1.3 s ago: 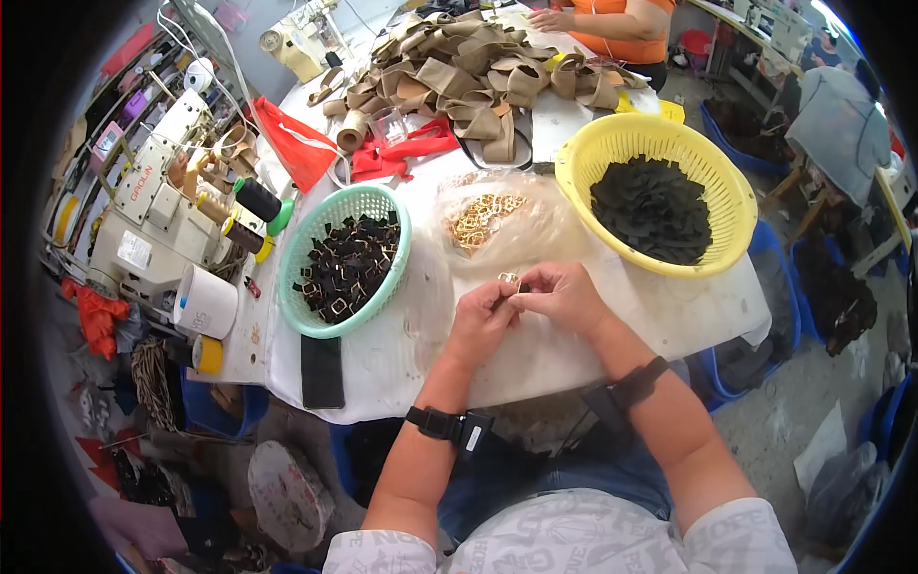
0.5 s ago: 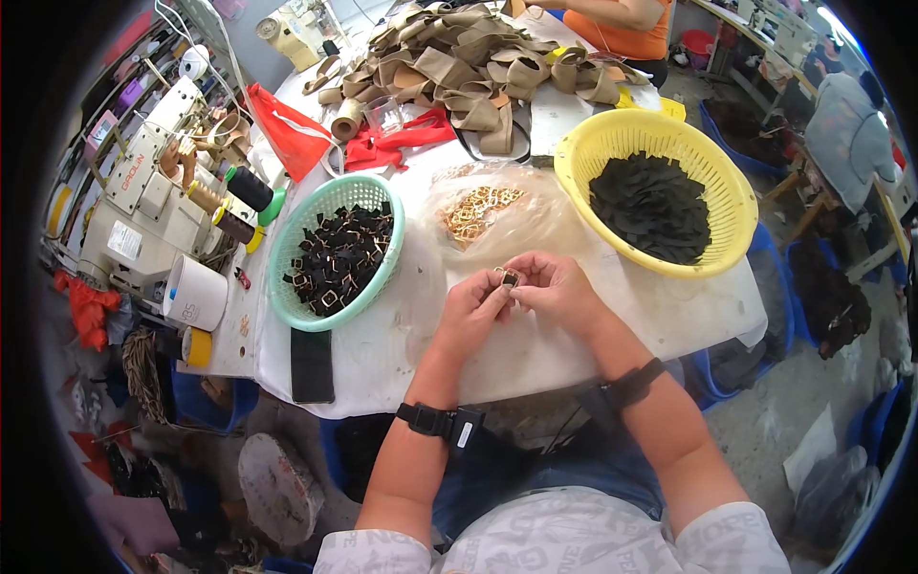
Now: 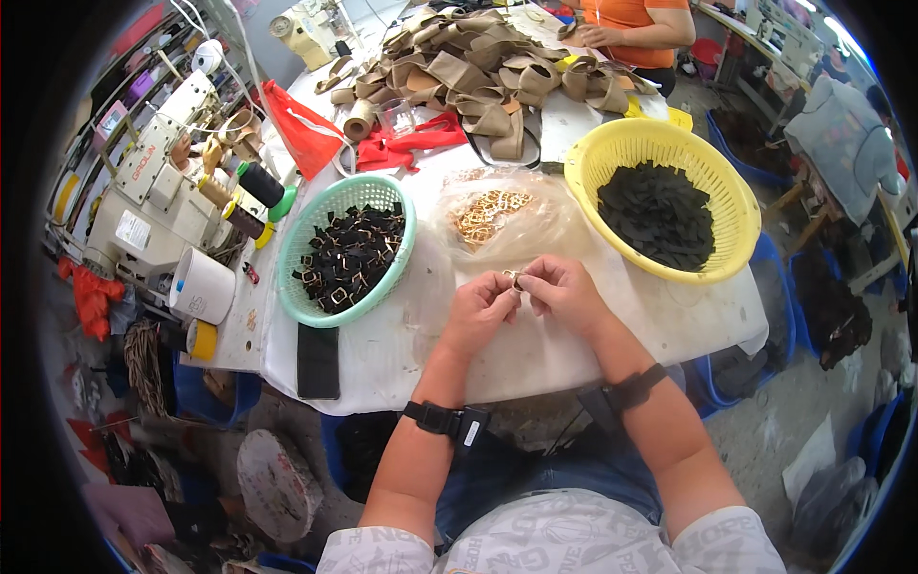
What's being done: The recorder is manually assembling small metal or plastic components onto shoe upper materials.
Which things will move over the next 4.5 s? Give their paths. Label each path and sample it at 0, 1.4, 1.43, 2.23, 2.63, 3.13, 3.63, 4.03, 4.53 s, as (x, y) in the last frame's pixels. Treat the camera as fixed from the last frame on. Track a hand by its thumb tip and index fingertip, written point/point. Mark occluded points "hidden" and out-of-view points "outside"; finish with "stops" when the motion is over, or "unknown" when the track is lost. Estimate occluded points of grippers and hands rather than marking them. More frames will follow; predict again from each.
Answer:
tan shoe upper: (486, 116) (486, 116) (486, 116) (486, 116) (486, 116) (486, 116) (486, 116) (487, 115) (478, 96)
left hand: (515, 290)/(519, 289) (386, 226)/(388, 227) (405, 233)/(407, 235) (499, 256)/(499, 259) (499, 256)/(499, 260) (508, 271)/(507, 263) (503, 199)/(502, 214) (495, 132)/(492, 133) (463, 84)/(453, 62)

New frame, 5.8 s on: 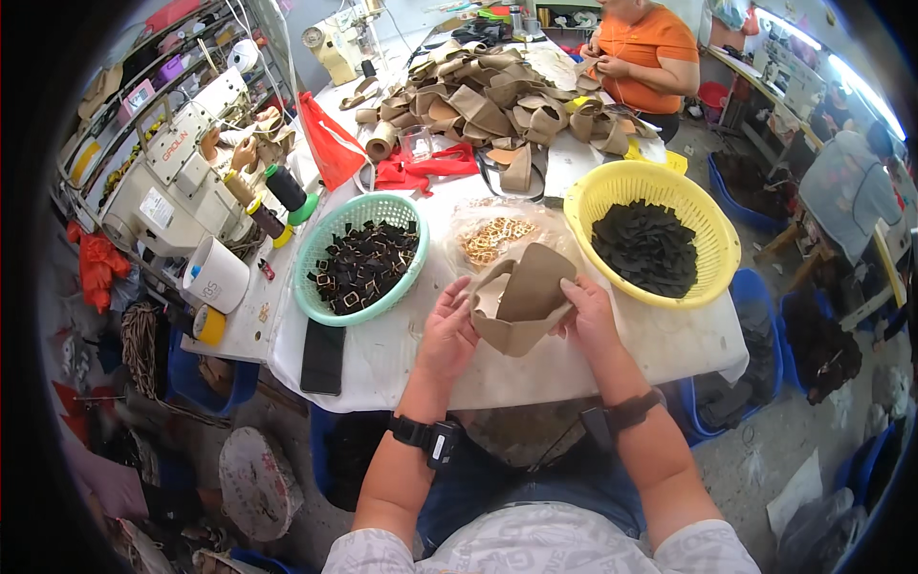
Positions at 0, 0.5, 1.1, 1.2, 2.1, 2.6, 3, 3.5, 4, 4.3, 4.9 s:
left hand: (471, 300)/(470, 278) (467, 299)/(475, 287) (472, 307)/(474, 280) (470, 304)/(473, 282) (498, 327)/(497, 305) (496, 320)/(493, 292) (482, 322)/(479, 313) (478, 323)/(485, 321) (486, 312)/(494, 313) (485, 312)/(489, 309) (491, 317)/(487, 305)
right hand: (562, 284)/(552, 280) (548, 301)/(543, 300) (565, 289)/(559, 283) (566, 288)/(561, 283) (561, 285)/(554, 272) (565, 285)/(557, 273) (550, 309)/(549, 300) (570, 292)/(561, 267) (552, 300)/(551, 290) (547, 305)/(542, 295) (556, 297)/(553, 284)

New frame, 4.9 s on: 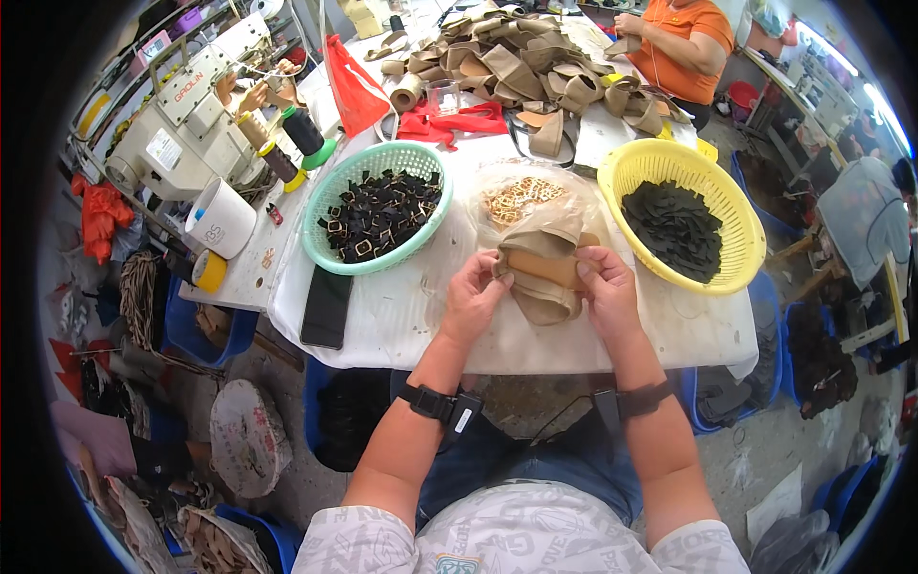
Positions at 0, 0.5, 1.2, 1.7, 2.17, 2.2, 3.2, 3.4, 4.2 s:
left hand: (510, 279)/(508, 267) (502, 269)/(500, 273) (486, 257)/(497, 268) (490, 260)/(496, 259) (496, 268)/(500, 269) (496, 268)/(500, 270) (482, 257)/(485, 259) (484, 254)/(482, 266) (489, 257)/(491, 272)
right hand: (580, 267)/(578, 253) (561, 278)/(565, 247) (563, 274)/(558, 261) (569, 269)/(565, 260) (568, 269)/(564, 263) (568, 269)/(563, 263) (585, 253)/(582, 256) (592, 229)/(592, 243) (560, 260)/(568, 269)

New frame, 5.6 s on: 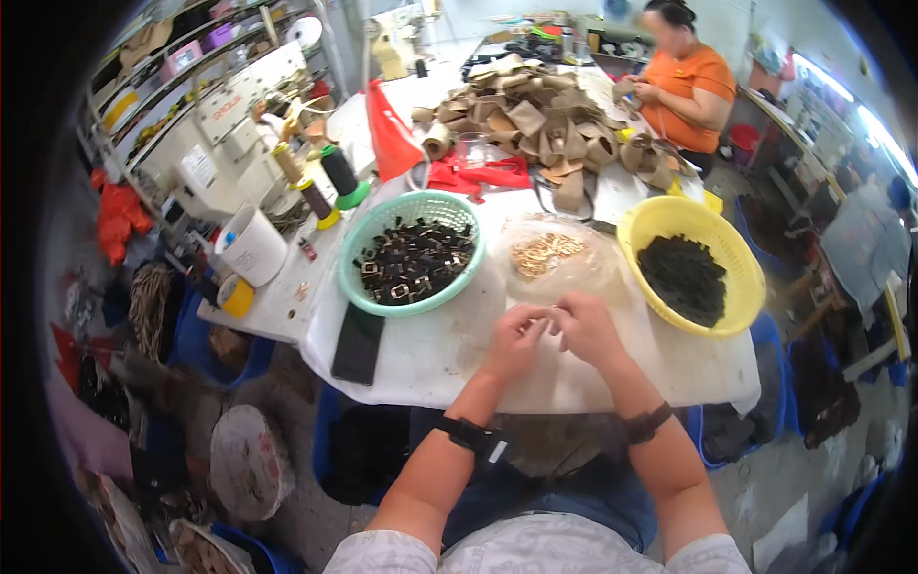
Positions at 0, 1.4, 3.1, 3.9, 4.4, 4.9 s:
gold square buckle: hidden (527, 323) (543, 330) stops
short black strap: hidden (588, 297) (553, 321) (548, 330) stops
left hand: (541, 320)/(543, 313) (521, 315)/(526, 319) (533, 328)/(537, 332) stops
right hand: (548, 314)/(554, 315) (609, 294)/(610, 293) (562, 321)/(560, 327) (557, 332)/(551, 333) stops

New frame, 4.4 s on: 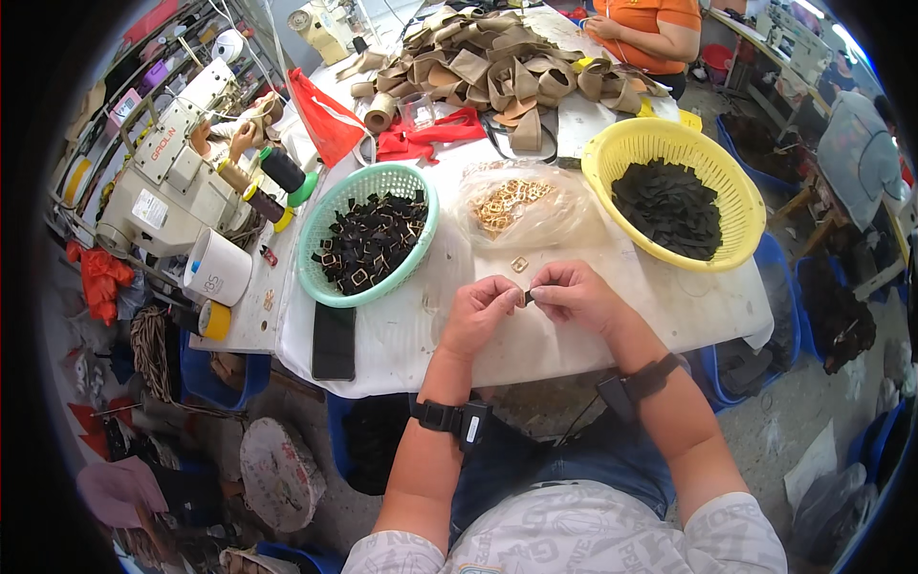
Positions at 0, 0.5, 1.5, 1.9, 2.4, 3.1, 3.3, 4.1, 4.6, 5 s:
short black strap: (529, 296) (529, 295) (528, 290) (527, 280) stops
left hand: (516, 292)/(520, 300) (515, 290)/(519, 296) (511, 287)/(515, 294) (509, 283)/(513, 286) (508, 286)/(519, 288) (506, 279)/(518, 284) (503, 276)/(515, 278) (513, 289)/(518, 300) stops

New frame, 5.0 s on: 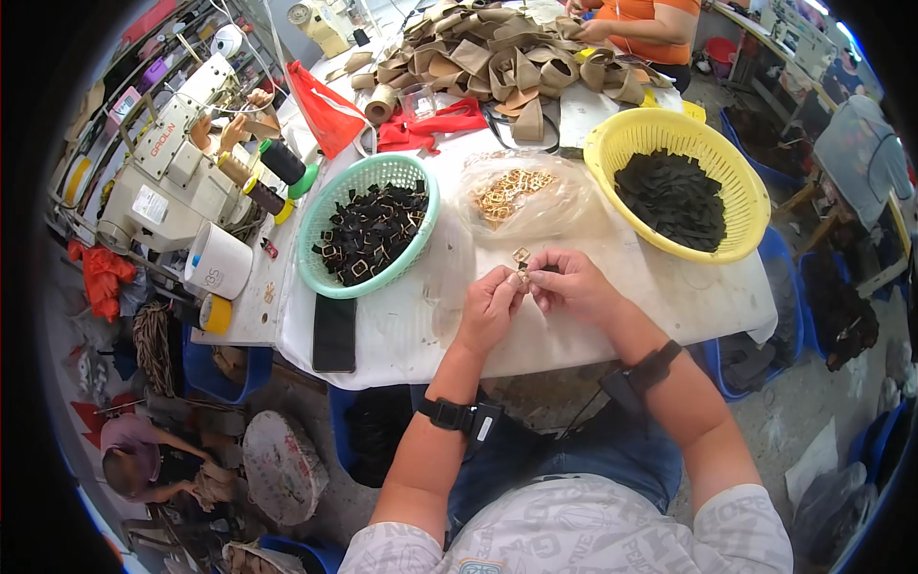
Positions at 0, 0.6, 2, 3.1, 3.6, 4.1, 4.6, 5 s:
left hand: (515, 276)/(523, 292) (513, 271)/(519, 288) (522, 275)/(516, 285) (529, 282)/(525, 285) (518, 275)/(520, 274) (520, 274)/(519, 274) (522, 274)/(519, 278) (504, 264)/(505, 269)
right hand: (534, 275)/(530, 275) (536, 269)/(530, 270) (549, 277)/(549, 271) (542, 272)/(537, 267) (542, 267)/(538, 267) (533, 280)/(528, 275) (539, 278)/(530, 268) (543, 269)/(540, 261)

